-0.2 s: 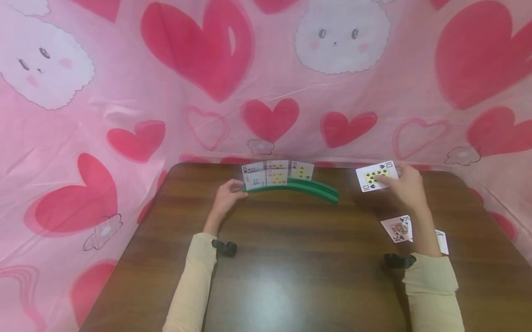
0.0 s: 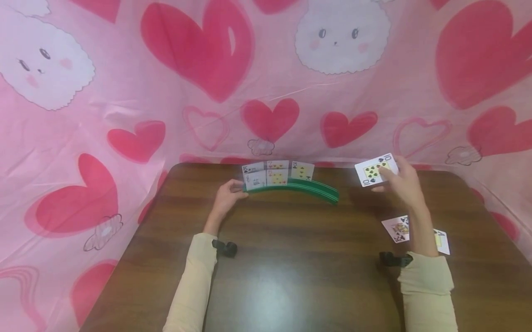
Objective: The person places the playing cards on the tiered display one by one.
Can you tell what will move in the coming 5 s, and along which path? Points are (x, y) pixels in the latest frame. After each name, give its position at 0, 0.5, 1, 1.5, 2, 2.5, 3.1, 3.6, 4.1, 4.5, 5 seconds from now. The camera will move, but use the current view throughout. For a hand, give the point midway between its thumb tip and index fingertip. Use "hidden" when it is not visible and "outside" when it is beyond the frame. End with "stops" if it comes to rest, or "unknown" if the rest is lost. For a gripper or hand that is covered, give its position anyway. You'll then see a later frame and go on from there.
ten of spades playing card: (377, 170) (369, 168) (366, 164) (357, 163) (351, 162) (337, 158) (322, 162) (311, 169) (307, 174) (305, 175) (302, 177)
right hand: (384, 164) (379, 163) (373, 161) (365, 160) (361, 158) (348, 150) (334, 154) (321, 162) (316, 166) (313, 169) (311, 170)

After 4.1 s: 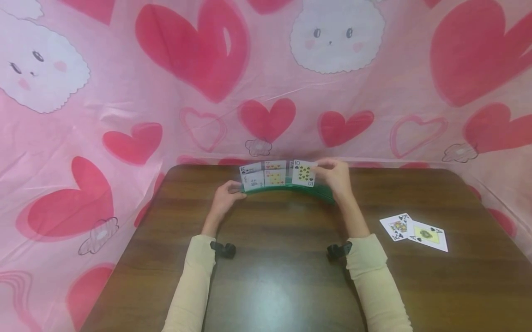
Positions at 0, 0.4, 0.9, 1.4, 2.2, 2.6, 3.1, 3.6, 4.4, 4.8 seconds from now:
right hand: (314, 165) (311, 168) (308, 170) (307, 172) (307, 173) (306, 176) (322, 166) (359, 163) (398, 196) (409, 214)

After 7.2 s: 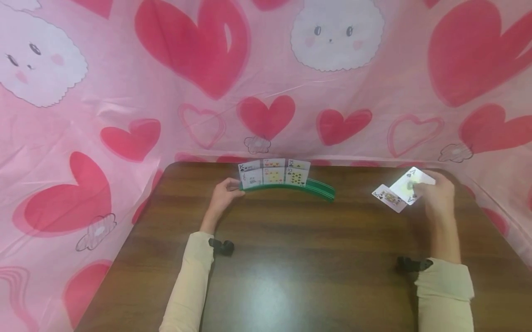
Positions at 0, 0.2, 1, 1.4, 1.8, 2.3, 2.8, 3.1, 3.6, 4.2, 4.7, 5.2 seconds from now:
ace of spades playing card: hidden (410, 179) (396, 160) (376, 155) (368, 157) (353, 159) (341, 163) (331, 168) (326, 173) (324, 174) stops

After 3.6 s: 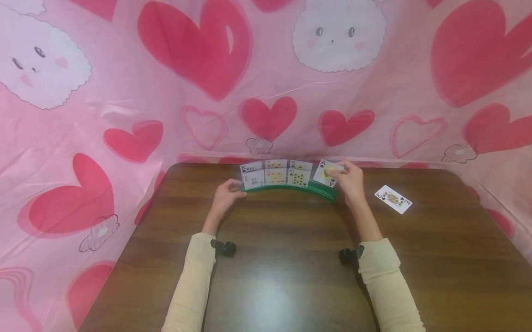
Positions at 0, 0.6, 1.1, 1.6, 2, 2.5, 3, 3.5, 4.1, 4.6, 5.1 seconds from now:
king of clubs playing card: (393, 199) (393, 199) (393, 199) (393, 199) (393, 199) (393, 199) (393, 199) (394, 198) (391, 198) (398, 186) (404, 180)
right hand: (331, 170) (328, 172) (326, 174) (338, 170) (370, 169) (389, 176) (396, 182) (395, 187) (392, 197) (402, 184) (407, 177)

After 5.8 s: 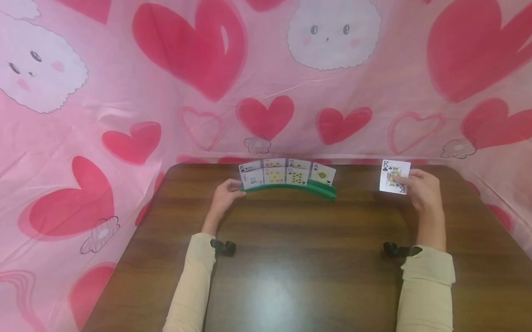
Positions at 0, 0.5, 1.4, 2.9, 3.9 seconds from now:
king of clubs playing card: (395, 176) (390, 175) (378, 173) (352, 168) (327, 177)
right hand: (401, 176) (396, 175) (385, 169) (360, 164) (334, 172)

